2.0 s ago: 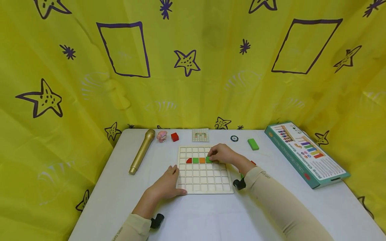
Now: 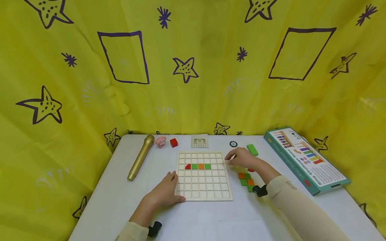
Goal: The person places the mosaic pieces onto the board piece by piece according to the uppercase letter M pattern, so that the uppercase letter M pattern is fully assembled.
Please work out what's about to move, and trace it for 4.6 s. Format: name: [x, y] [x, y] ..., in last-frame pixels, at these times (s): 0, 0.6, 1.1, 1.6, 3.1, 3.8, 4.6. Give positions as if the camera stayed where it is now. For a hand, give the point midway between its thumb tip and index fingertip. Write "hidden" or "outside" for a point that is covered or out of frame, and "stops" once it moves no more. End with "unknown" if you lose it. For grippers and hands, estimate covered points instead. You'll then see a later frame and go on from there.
red quarter-circle tile: [251, 170] [251, 170] [251, 170] [250, 169] [232, 156] [221, 161] [214, 165]
right hand: [229, 162] [242, 164] [250, 166] [253, 171] [234, 159] [224, 160] [217, 165]

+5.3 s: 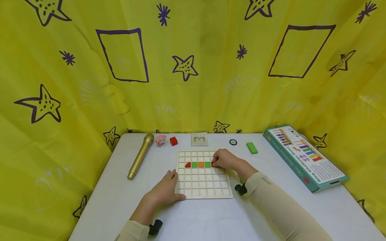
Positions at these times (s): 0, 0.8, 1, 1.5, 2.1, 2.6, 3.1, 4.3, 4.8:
green square tile: [247, 174] [247, 174] [247, 174] [247, 174] [247, 174] [247, 173] [247, 173] [236, 167] [219, 164]
right hand: [216, 166] [217, 163] [221, 163] [233, 165] [245, 170] [249, 174] [249, 174] [239, 166] [222, 163]

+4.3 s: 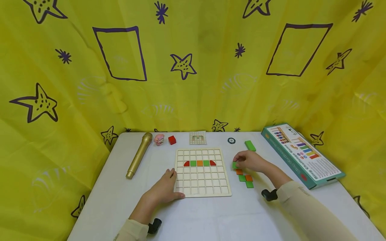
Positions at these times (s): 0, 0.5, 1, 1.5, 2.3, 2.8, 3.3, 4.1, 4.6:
green square tile: [235, 165] [218, 162] [204, 164] [192, 167] [186, 170] stops
right hand: [238, 165] [220, 161] [206, 163] [195, 166] [189, 169] [189, 171] [190, 171] [207, 168] [223, 166]

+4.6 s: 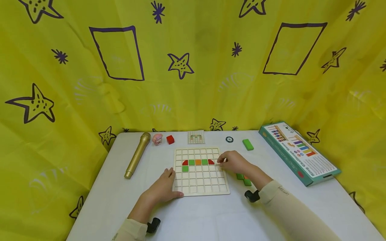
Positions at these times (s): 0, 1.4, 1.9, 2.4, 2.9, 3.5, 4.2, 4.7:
orange square tile: hidden [238, 170] [237, 170] [230, 166] [219, 166] [204, 168] [189, 172] [185, 175]
right hand: [222, 165] [240, 171] [240, 171] [233, 165] [221, 165] [206, 167] [191, 171] [187, 174]

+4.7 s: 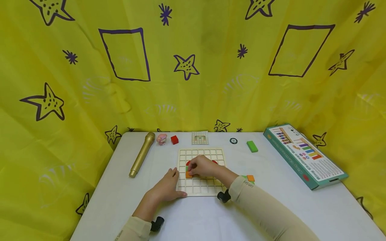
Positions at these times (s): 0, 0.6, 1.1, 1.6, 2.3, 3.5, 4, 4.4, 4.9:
green square tile: [245, 177] [245, 177] [245, 177] [245, 177] [245, 177] [244, 177] [243, 178] [240, 177] [228, 168]
right hand: [191, 174] [192, 177] [192, 177] [201, 174] [228, 170] [245, 179] [244, 180] [242, 176] [230, 169]

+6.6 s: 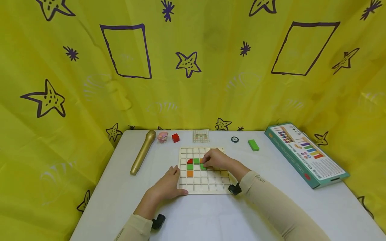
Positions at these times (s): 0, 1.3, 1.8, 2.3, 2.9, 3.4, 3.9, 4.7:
right hand: [205, 166] [213, 167] [224, 168] [236, 173] [247, 180] [252, 184] [253, 184] [248, 181]

